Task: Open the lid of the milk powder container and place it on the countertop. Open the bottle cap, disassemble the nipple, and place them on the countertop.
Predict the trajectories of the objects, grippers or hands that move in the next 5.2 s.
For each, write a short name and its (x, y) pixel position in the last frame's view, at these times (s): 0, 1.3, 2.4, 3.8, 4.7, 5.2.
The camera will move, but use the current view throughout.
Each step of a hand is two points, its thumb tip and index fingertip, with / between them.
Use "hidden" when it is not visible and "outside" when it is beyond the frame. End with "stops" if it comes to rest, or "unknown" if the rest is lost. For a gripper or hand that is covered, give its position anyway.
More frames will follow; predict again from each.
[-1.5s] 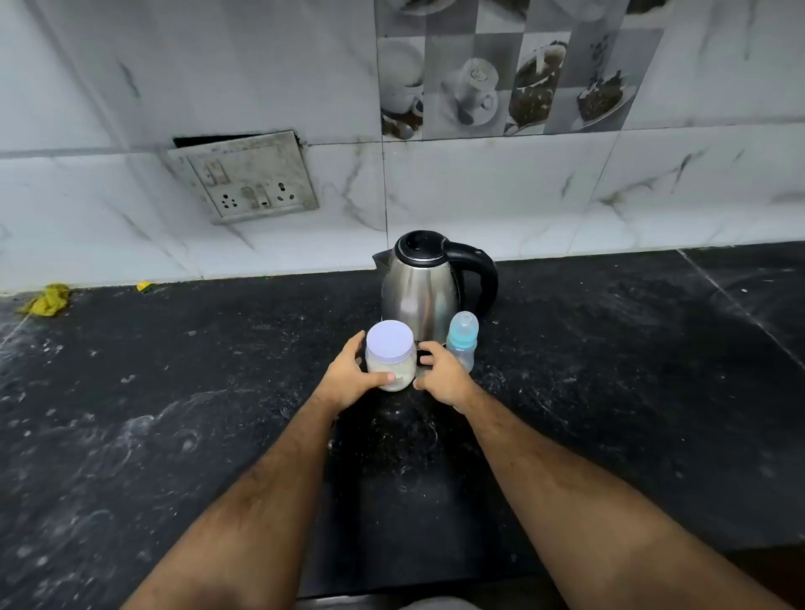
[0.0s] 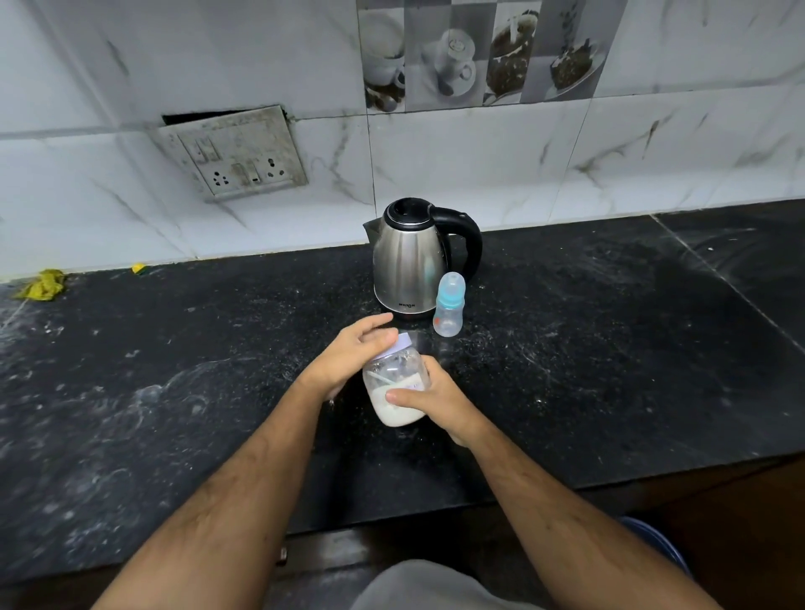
clear jar of milk powder: (396, 386) (397, 366) (391, 372) (390, 348) (387, 357) (354, 354)
round lavender lid: (389, 343) (388, 323) (382, 329) (312, 353) (305, 366) (313, 361)
left hand: (399, 338)/(395, 319) (401, 304)/(399, 312) (410, 328)/(394, 308) (299, 330)/(303, 348) (293, 355)/(281, 364) (312, 362)/(309, 346)
right hand: (385, 402)/(400, 367) (383, 380)/(395, 350) (375, 389)/(399, 353) (376, 371)/(403, 333) (374, 382)/(403, 343) (344, 383)/(369, 343)

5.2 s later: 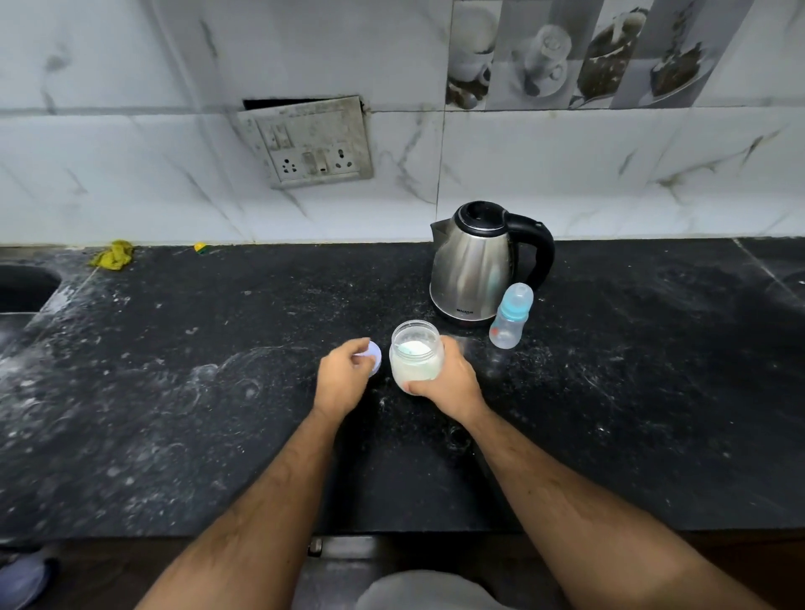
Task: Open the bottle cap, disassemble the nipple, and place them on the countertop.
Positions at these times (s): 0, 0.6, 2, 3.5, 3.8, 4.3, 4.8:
clear jar of milk powder: (416, 357) (399, 355) stops
clear baby bottle body: (507, 332) (507, 332) (513, 338) (534, 401) (584, 397) (603, 389) (579, 385)
clear domed bottle cap: (518, 296) (518, 296) (524, 301) (527, 322) (540, 335) (551, 344) (549, 349)
bottle nipple with blue ring: (513, 309) (513, 309) (518, 316) (540, 362) (597, 361) (612, 354) (587, 348)
left hand: (370, 359)/(368, 343) (379, 368)/(377, 348) (527, 321)/(509, 302) (530, 321)/(516, 309) (546, 342)/(530, 321) (552, 360)/(541, 331) (534, 331)/(527, 326)
right hand: (403, 386)/(430, 347) (388, 387)/(421, 335) (507, 339)/(522, 328) (521, 392)/(541, 384) (573, 385)/(596, 381) (592, 381)/(611, 365) (569, 376)/(586, 361)

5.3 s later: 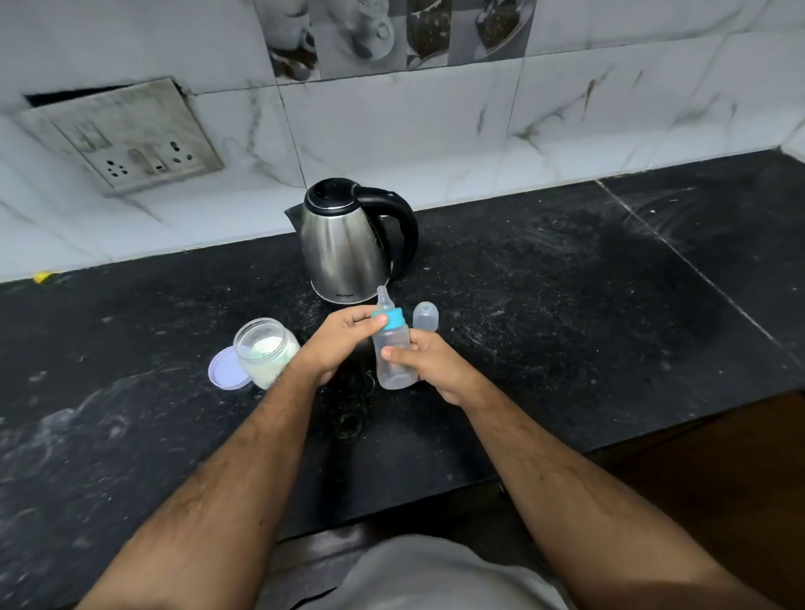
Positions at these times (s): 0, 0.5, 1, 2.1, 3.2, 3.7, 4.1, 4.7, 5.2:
clear baby bottle body: (395, 358) (386, 361) (388, 350) (394, 356) (393, 377) (383, 379) (404, 374) (443, 348) (441, 344)
bottle nipple with blue ring: (389, 314) (375, 317) (375, 312) (380, 317) (378, 334) (371, 332) (367, 319) (392, 326) (395, 327)
left hand: (385, 318)/(397, 316) (385, 320)/(390, 316) (387, 313)/(387, 315) (404, 318)/(390, 319) (372, 330)/(389, 325) (375, 326)/(386, 323) (376, 327)/(375, 317) (404, 341)/(394, 320) (404, 344)/(385, 314)
right hand: (381, 351)/(379, 350) (372, 355)/(372, 353) (373, 348)/(386, 338) (375, 357)/(392, 346) (370, 374)/(384, 364) (363, 374)/(379, 366) (385, 376)/(404, 365) (429, 358)/(444, 338) (429, 356)/(438, 336)

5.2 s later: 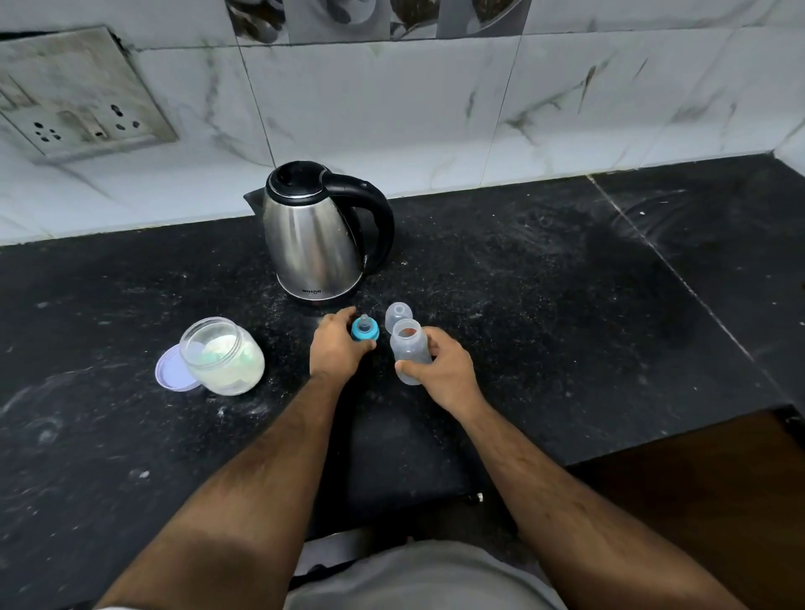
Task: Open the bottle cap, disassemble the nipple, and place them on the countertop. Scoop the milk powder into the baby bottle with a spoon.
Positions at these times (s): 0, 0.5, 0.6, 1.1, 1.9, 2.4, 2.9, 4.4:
clear jar of milk powder: (223, 357) (223, 357) (223, 357) (223, 357) (220, 358) (221, 364) (225, 374) (228, 360)
clear baby bottle body: (411, 353) (342, 358) (320, 366) (283, 389) stops
left hand: (374, 347)/(355, 312) (319, 372)/(327, 353) (299, 383)/(307, 363) (268, 411)/(274, 386) (235, 382)/(199, 346) (231, 389)/(207, 337) (237, 396)/(216, 341) (242, 389)/(219, 333)
right hand: (398, 365)/(409, 342) (334, 376)/(342, 350) (314, 383)/(320, 356) (281, 411)/(287, 372) (220, 322)/(208, 324) (208, 338)/(199, 347) (204, 363)/(215, 367) (229, 352)/(230, 360)

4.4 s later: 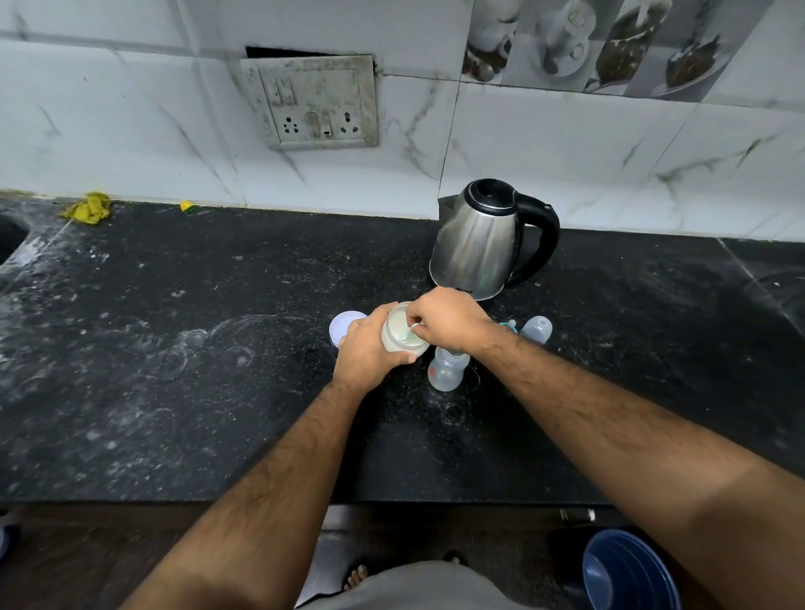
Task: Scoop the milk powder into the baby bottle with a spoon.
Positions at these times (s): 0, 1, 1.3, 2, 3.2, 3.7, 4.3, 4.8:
small light blue scoop: (410, 331) (410, 319) (413, 312) (448, 307) (474, 340) (468, 345) (469, 347) (473, 334)
left hand: (418, 358)/(404, 307) (414, 353)/(398, 305) (415, 351)/(395, 306) (400, 361)/(371, 334) (465, 374)/(448, 339) (468, 371)/(450, 339) (466, 374)/(449, 340) (455, 378)/(429, 342)
right hand: (418, 324)/(417, 330) (434, 308)/(426, 311) (441, 305)/(438, 308) (482, 307)/(477, 310) (501, 339)/(496, 340) (492, 362)/(488, 361) (493, 362)/(489, 364) (503, 339)/(503, 338)

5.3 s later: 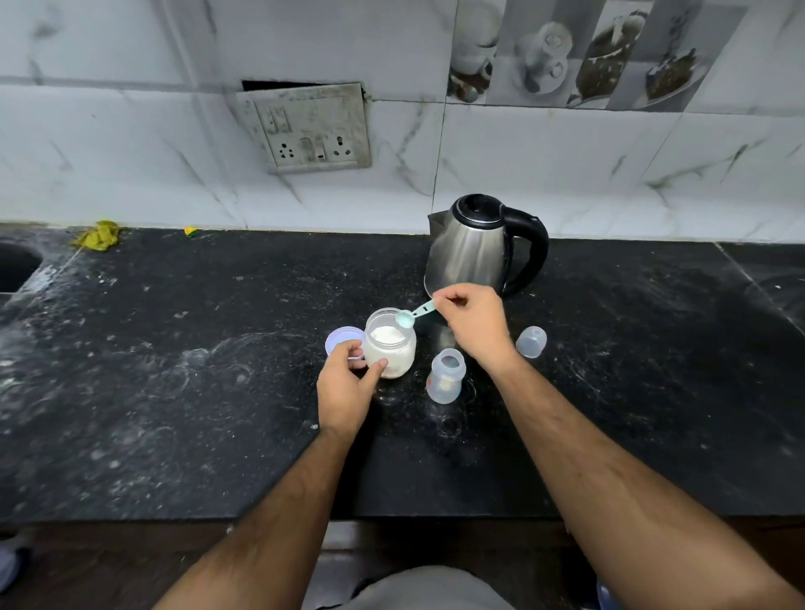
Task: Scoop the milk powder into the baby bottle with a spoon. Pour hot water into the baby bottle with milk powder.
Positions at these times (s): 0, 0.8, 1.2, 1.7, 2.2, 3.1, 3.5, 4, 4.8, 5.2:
clear baby bottle body: (445, 377) (445, 377) (445, 377) (447, 375) (457, 358) (459, 354) (459, 355) (459, 355) (448, 366) (452, 363)
small light blue scoop: (414, 314) (386, 331) stops
steel kettle with black handle: (472, 253) (472, 253) (472, 253) (472, 253) (472, 253) (477, 260) (497, 254) (560, 292) (560, 376) (562, 373)
left hand: (385, 362)/(363, 346) (400, 363)/(375, 327) (393, 360)/(352, 332) (466, 394)/(425, 359) (474, 366)/(448, 344) (473, 364)/(451, 346) (474, 364)/(451, 346) (471, 366)/(451, 347) (460, 384)/(448, 351) (460, 380)/(453, 345)
right hand: (439, 300)/(430, 299) (402, 309)/(391, 316) (466, 319)/(459, 313) (513, 323)/(507, 310) (529, 272)/(555, 241) (515, 268)/(518, 256) (537, 258)/(548, 247) (619, 290)/(638, 283) (614, 361)/(620, 357) (617, 349)/(614, 341)

